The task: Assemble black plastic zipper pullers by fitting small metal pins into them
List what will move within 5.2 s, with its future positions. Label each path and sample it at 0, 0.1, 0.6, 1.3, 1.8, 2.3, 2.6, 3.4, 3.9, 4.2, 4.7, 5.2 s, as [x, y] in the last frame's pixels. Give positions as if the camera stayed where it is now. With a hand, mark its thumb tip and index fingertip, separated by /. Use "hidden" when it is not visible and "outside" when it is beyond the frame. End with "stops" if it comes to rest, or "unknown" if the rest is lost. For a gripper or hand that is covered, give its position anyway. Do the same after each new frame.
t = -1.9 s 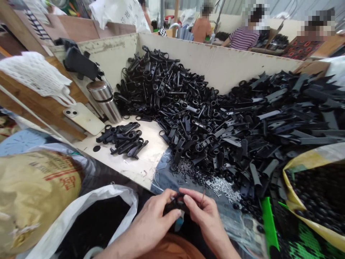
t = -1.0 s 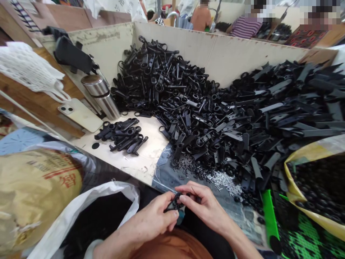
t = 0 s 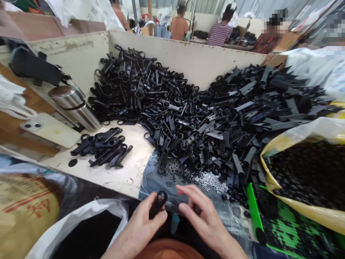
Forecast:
black ring-ended zipper puller: [157, 204] [158, 194] [168, 187] [157, 186] [158, 188] [158, 187] [160, 186] [168, 194] [168, 196] [169, 194] [170, 191] [171, 192]
small metal spring: hidden hidden hidden [173, 188] [172, 191] [172, 187] [174, 187] [181, 189] [173, 192] hidden hidden hidden
left hand: [168, 210]/[165, 204] [166, 195]/[164, 198] [165, 187]/[171, 187] [174, 183]/[170, 189] [174, 184]/[170, 191] [173, 184]/[171, 192] [176, 183]/[173, 191] [182, 206]/[178, 194] [180, 209]/[177, 198] [174, 207]/[175, 191] [173, 202]/[175, 190] [173, 195]/[174, 196]
right hand: [181, 203]/[175, 189] [190, 189]/[185, 186] [178, 178]/[174, 183] [178, 188]/[173, 191] [177, 192]/[173, 196] [177, 190]/[172, 192] [176, 188]/[173, 189] [185, 191]/[182, 189] [177, 195]/[173, 194] [178, 193]/[174, 194] [177, 191]/[174, 194] [178, 197]/[173, 199]

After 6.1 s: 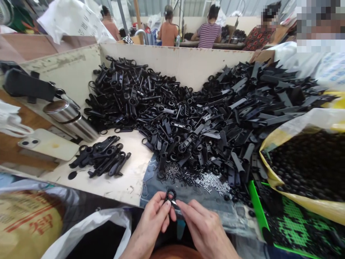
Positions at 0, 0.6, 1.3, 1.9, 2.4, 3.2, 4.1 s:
left hand: [172, 197]/[172, 199] [172, 198]/[173, 199] [172, 196]/[173, 200] [172, 199]/[165, 194] unknown
right hand: [188, 211]/[174, 204] [184, 210]/[174, 211] [186, 211]/[174, 208] [176, 216]/[171, 206] [198, 212]/[194, 202] [184, 208]/[174, 204] [193, 194]/[191, 191]

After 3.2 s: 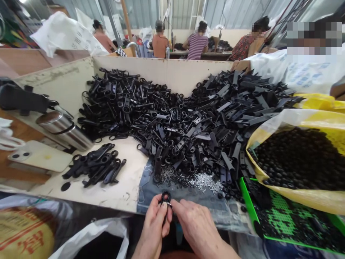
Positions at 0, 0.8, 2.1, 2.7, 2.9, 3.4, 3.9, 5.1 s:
black ring-ended zipper puller: [164, 202] [164, 207] [152, 196] [158, 194] [160, 194] [164, 193] [172, 204] [175, 206]
flat black plastic cover piece: hidden hidden hidden [161, 202] [163, 201] [166, 197] [171, 208] [174, 211]
left hand: [168, 198]/[168, 197] [173, 202]/[167, 195] [159, 194]/[158, 183] [161, 197]/[163, 187] [162, 194]/[164, 184] [168, 193]/[169, 184] [175, 209]/[168, 185] [171, 217]/[174, 206]
right hand: [180, 210]/[171, 207] [188, 195]/[186, 192] unknown

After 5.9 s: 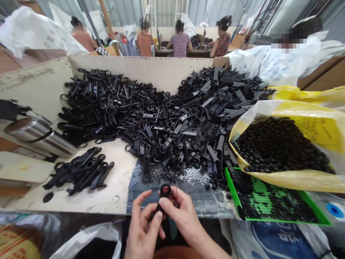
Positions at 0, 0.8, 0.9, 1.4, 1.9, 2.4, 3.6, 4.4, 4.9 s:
black ring-ended zipper puller: [163, 199] [156, 193] [158, 188] [159, 185] [145, 196] [139, 202] [108, 181] stops
flat black plastic cover piece: [162, 204] [155, 196] [155, 191] [158, 188] [150, 196] [140, 206] [108, 185] stops
black ring-ended zipper puller: hidden hidden hidden hidden hidden hidden hidden [105, 171] [123, 190]
left hand: [161, 206]/[149, 192] [153, 202]/[140, 187] [151, 202]/[139, 188] [160, 196]/[163, 195] [151, 202]/[143, 185] [137, 187]/[150, 185] [92, 189]/[96, 182] [79, 181]/[88, 172] [118, 198]/[130, 181]
right hand: [160, 199]/[159, 197] [156, 191]/[152, 184] [157, 190]/[153, 184] [154, 187]/[154, 188] [144, 202]/[145, 199] [183, 159]/[181, 162] unknown

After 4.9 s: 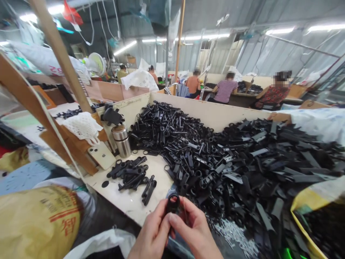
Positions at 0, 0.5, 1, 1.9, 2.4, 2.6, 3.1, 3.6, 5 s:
black ring-ended zipper puller: [172, 206] [188, 228] [191, 243] [161, 186] [153, 170] stops
black ring-ended zipper puller: [182, 196] [182, 196] [182, 196] [182, 196] [182, 196] [182, 196] [182, 197] [175, 217] [187, 255]
left hand: [171, 212]/[175, 200] [186, 239]/[189, 218] outside/[190, 230] [141, 189]/[139, 173] [149, 194]/[153, 180] [164, 197]/[165, 184] [185, 194]/[182, 197] [180, 208]/[174, 209] outside/[198, 257]
right hand: [171, 212]/[167, 201] [184, 233]/[180, 234] [187, 246]/[179, 240] [192, 244]/[180, 241] unknown

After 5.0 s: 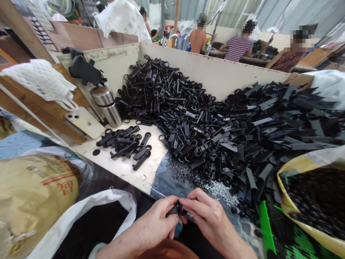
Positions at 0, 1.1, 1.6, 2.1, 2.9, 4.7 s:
black ring-ended zipper puller: [177, 209] [177, 225] [175, 212] [172, 209] [174, 216] hidden
left hand: [177, 219]/[186, 209] [185, 230]/[188, 231] [181, 216]/[184, 209] [172, 214]/[178, 203] [186, 226]/[181, 223] unknown
right hand: [188, 204]/[176, 204] [188, 223]/[183, 227] [181, 208]/[175, 204] [178, 207]/[170, 195] [182, 206]/[172, 202] [209, 190]/[200, 186]

